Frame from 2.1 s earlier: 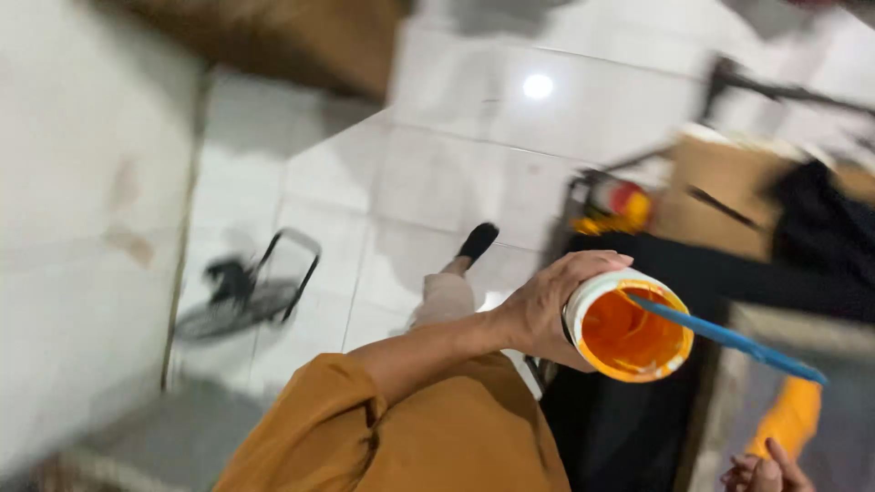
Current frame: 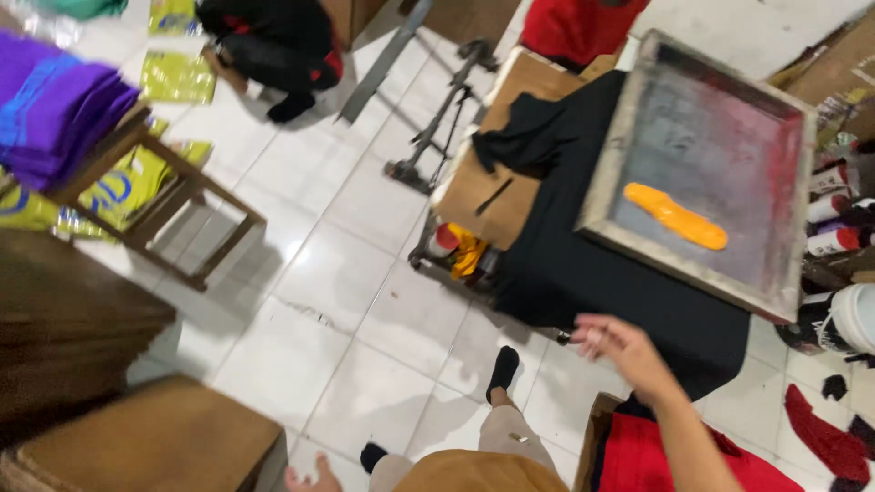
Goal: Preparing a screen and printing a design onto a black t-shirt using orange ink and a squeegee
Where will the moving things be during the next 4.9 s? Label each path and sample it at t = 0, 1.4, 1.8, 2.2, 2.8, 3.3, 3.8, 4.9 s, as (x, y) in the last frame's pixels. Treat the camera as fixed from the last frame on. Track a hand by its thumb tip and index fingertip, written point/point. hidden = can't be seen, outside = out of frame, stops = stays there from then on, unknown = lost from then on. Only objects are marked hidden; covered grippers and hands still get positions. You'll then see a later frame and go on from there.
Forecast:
metal squeegee with dark red blade: hidden hidden (765, 152) (720, 148) (691, 161) (699, 164) (701, 215) (703, 206)
left hand: (317, 449)/(283, 467) (785, 164)/(769, 115) (789, 150)/(779, 150) (658, 178)/(644, 141) (654, 229)/(620, 162) stops

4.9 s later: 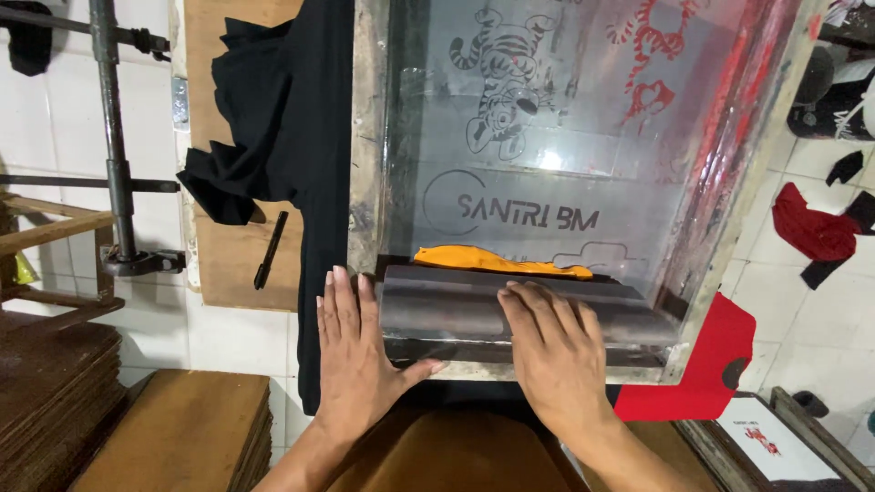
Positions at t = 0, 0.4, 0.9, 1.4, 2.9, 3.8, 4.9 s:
metal squeegee with dark red blade: (522, 306) (512, 318) (504, 336) stops
wooden screen printing frame: (554, 157) (554, 157) (554, 157) (554, 157) (554, 157) (558, 179) (546, 172)
black t-shirt: (325, 212) (325, 212) (325, 212) (325, 212) (448, 371) (324, 236) (324, 236)
left hand: (445, 364)/(360, 277) (435, 371)/(361, 289) (400, 390)/(346, 324) (325, 396)/(288, 371) (295, 455)/(295, 454) (366, 324)/(330, 279) (374, 300)/(338, 242)
right hand: (523, 316)/(504, 293) (516, 343)/(494, 318) (506, 385)/(488, 355) (659, 406)/(667, 401) (600, 458)/(596, 463) (670, 374)/(686, 362) (667, 374)/(671, 361)

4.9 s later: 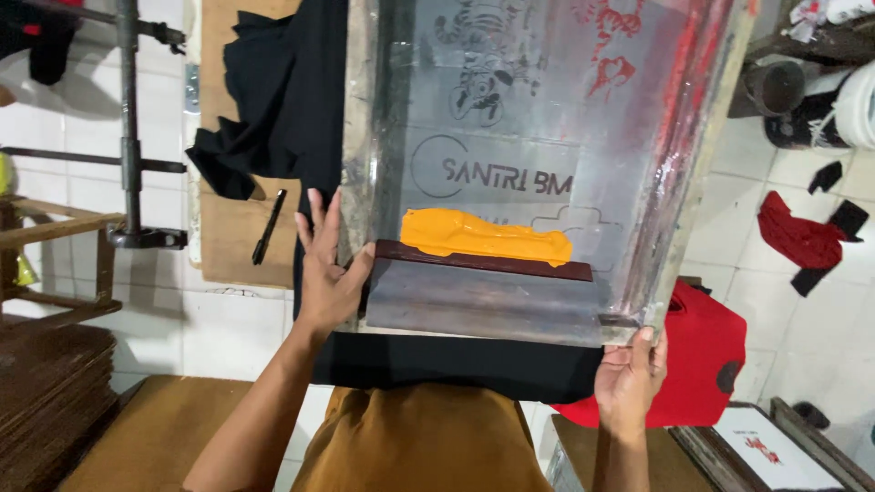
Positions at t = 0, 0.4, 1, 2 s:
wooden screen printing frame: (526, 137) (506, 141) (548, 136) (563, 135)

